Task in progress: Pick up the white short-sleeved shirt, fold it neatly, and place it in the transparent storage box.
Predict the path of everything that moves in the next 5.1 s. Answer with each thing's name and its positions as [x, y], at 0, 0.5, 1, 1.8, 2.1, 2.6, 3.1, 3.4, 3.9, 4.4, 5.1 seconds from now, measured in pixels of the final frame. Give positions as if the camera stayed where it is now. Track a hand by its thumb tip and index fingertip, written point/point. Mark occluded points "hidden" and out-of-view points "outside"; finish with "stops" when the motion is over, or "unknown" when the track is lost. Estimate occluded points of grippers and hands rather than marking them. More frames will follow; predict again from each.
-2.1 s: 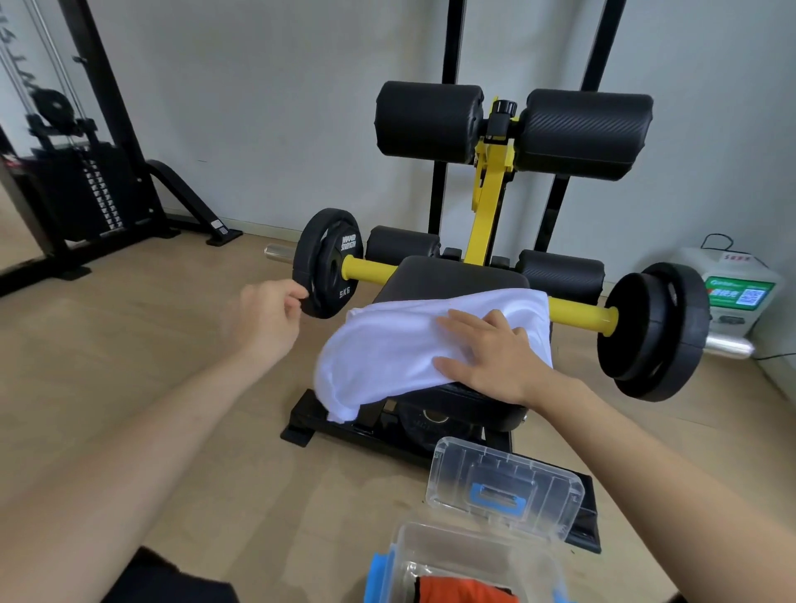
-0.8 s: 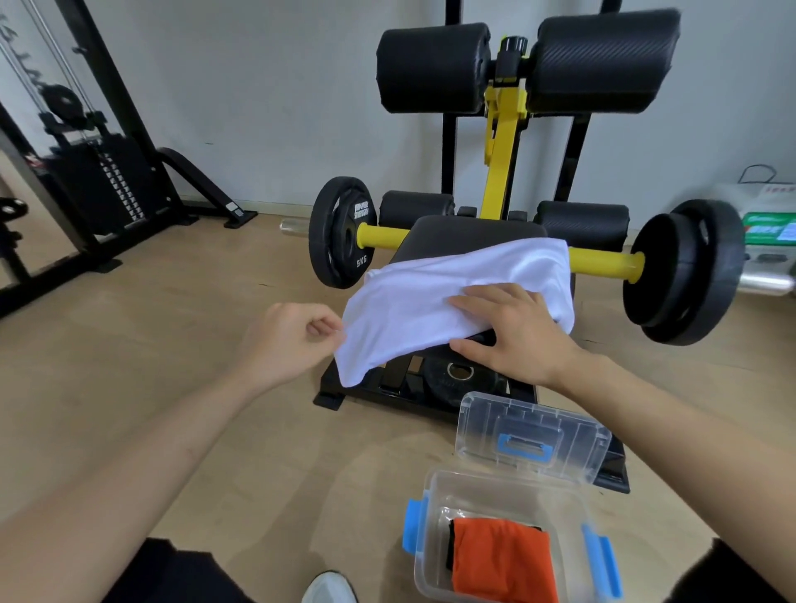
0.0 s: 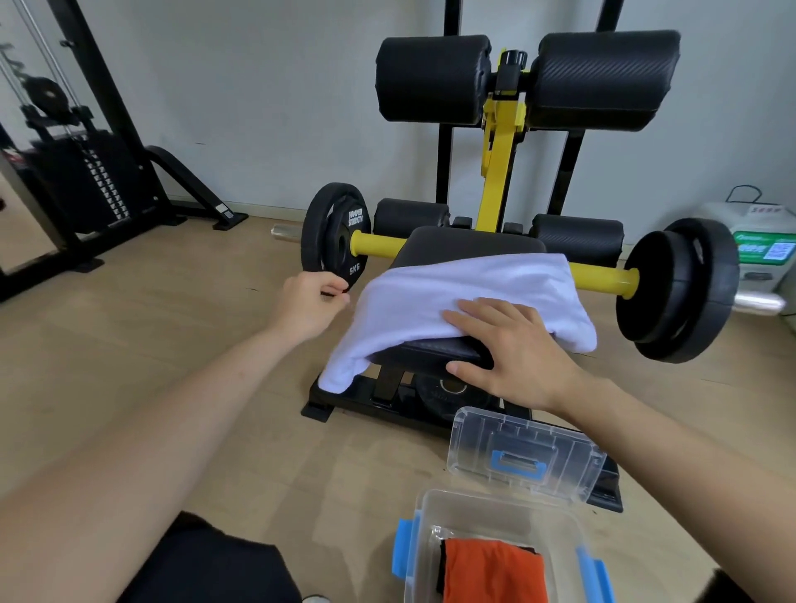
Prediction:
white short-sleeved shirt: [454, 296] [460, 296] [468, 297] [464, 300] [460, 296] [489, 285] [488, 303] [476, 307] [476, 308] [485, 304] [495, 309]
left hand: [342, 296]/[347, 290] [324, 370]/[328, 366] [308, 314]/[313, 293] [297, 279]/[329, 294] [382, 305]/[376, 276] [496, 332]/[509, 290] [422, 315]/[436, 307] [417, 311]/[413, 305] [442, 254]/[429, 278] [542, 341]/[550, 345] [527, 343]/[526, 333]
right hand: [452, 363]/[447, 313] [426, 372]/[415, 324] [328, 322]/[331, 308] [361, 320]/[363, 317] [455, 354]/[457, 306] [529, 321]/[523, 295] [562, 310]/[560, 320] [533, 310]/[540, 277] [538, 342]/[537, 287] [578, 318]/[551, 289] [584, 314]/[561, 311]

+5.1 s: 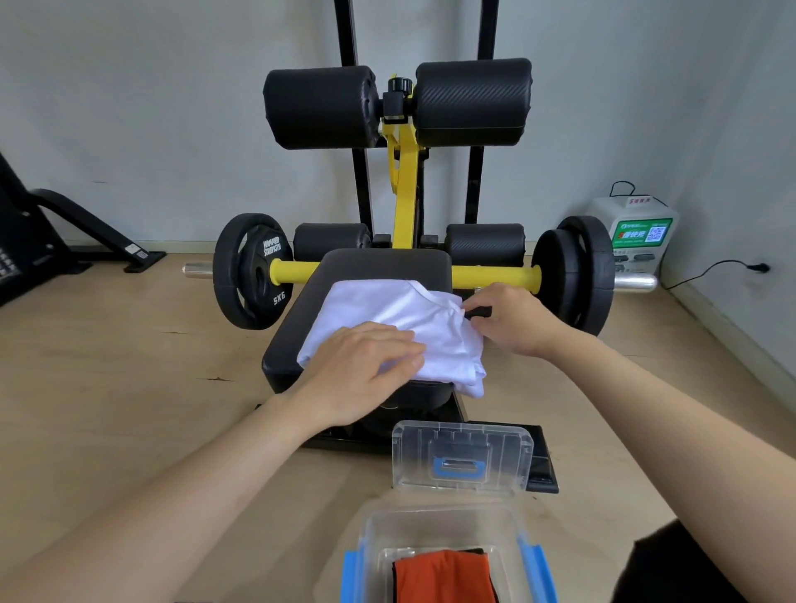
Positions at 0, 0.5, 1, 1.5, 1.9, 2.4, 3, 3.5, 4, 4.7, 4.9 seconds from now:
white short-sleeved shirt: [396, 326] [400, 325] [385, 323] [343, 324] [344, 327] [338, 329] [383, 333] [380, 340] [376, 352] [385, 335] [387, 336]
left hand: [418, 357]/[425, 345] [438, 372]/[440, 343] [451, 317]/[440, 333] [302, 307]/[289, 338] [337, 328]/[356, 314] [327, 350]/[322, 340] [384, 339]/[387, 338] [350, 324]/[355, 310] [344, 344]/[329, 342] [349, 348]/[349, 340] [361, 331]/[368, 333]
right hand: [479, 318]/[461, 317] [462, 347]/[457, 327] [489, 304]/[474, 300] [375, 344]/[367, 301] [355, 337]/[358, 345] [380, 334]/[346, 326] [446, 312]/[414, 325] [414, 343]/[408, 322] [409, 335]/[413, 301] [426, 332]/[426, 330] [421, 320]/[416, 326]

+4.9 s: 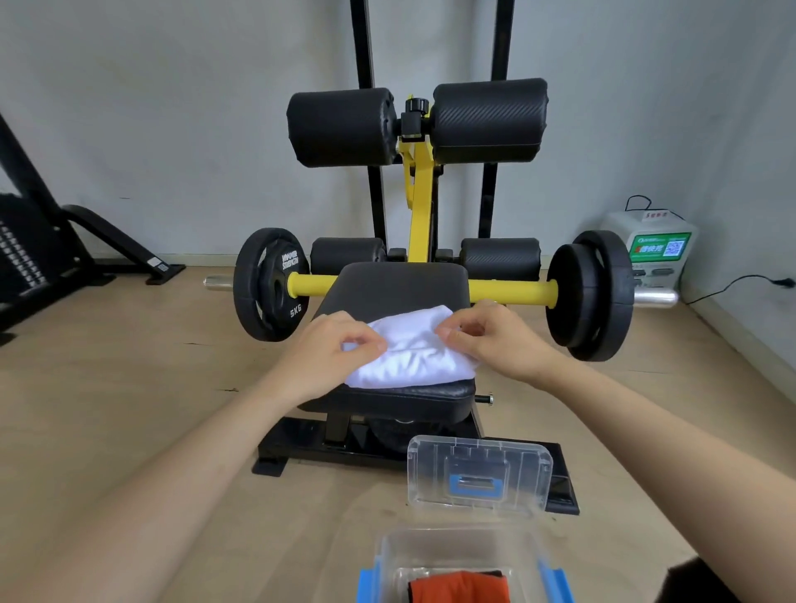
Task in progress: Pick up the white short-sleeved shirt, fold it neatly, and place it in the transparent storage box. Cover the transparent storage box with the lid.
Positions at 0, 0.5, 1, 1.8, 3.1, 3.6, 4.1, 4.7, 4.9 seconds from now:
white short-sleeved shirt: [408, 349] [430, 378] [483, 573] outside outside stops
transparent lid with blue handle: [478, 475] [478, 475] [478, 475] [478, 475] [470, 484] [457, 513] [468, 512] [467, 578] [471, 583]
left hand: [383, 344]/[389, 347] [394, 410]/[398, 378] [421, 570]/[423, 549] outside outside [411, 580]/[406, 560] [386, 572]/[386, 546] [382, 528]/[390, 534] [389, 550]/[387, 535]
right hand: [441, 334]/[437, 340] [466, 370]/[468, 358] [511, 548]/[506, 522] outside/[497, 585] [494, 462]/[497, 444] [496, 530]/[495, 520] [508, 525]/[510, 519] outside outside

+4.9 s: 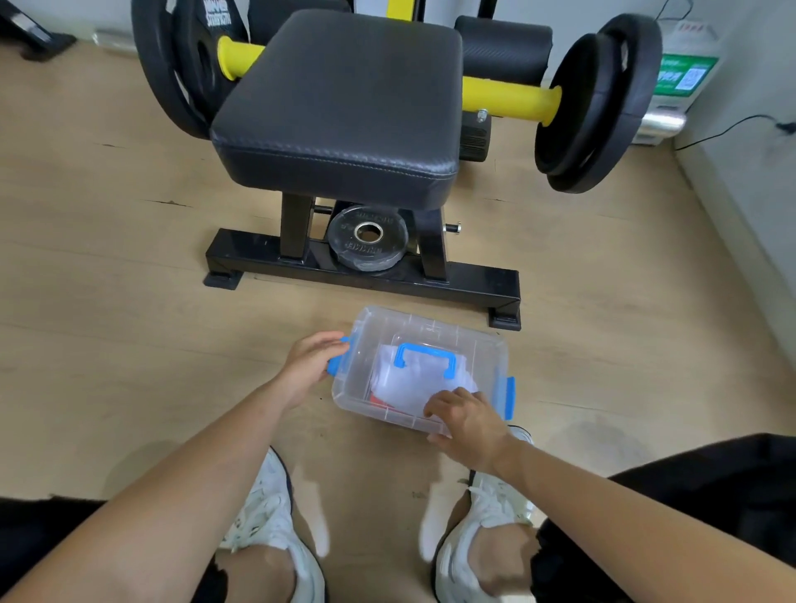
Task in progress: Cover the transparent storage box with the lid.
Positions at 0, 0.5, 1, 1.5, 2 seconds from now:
white short-sleeved shirt: [420, 379] [420, 379] [420, 379] [415, 361] [413, 346]
transparent storage box with blue latches: [420, 377] [423, 381] [422, 373] [409, 357] [410, 344]
transparent lid with blue handle: [422, 368] [425, 373] [427, 365] [413, 346] [414, 331]
left hand: [347, 345]/[345, 335] [357, 365]/[350, 347] [348, 366]/[349, 347] [398, 410]/[382, 351] [387, 386]/[376, 336]
right hand: [430, 430]/[426, 410] [480, 393]/[521, 351] [484, 380]/[512, 347] [437, 393]/[460, 336] [457, 362]/[473, 332]

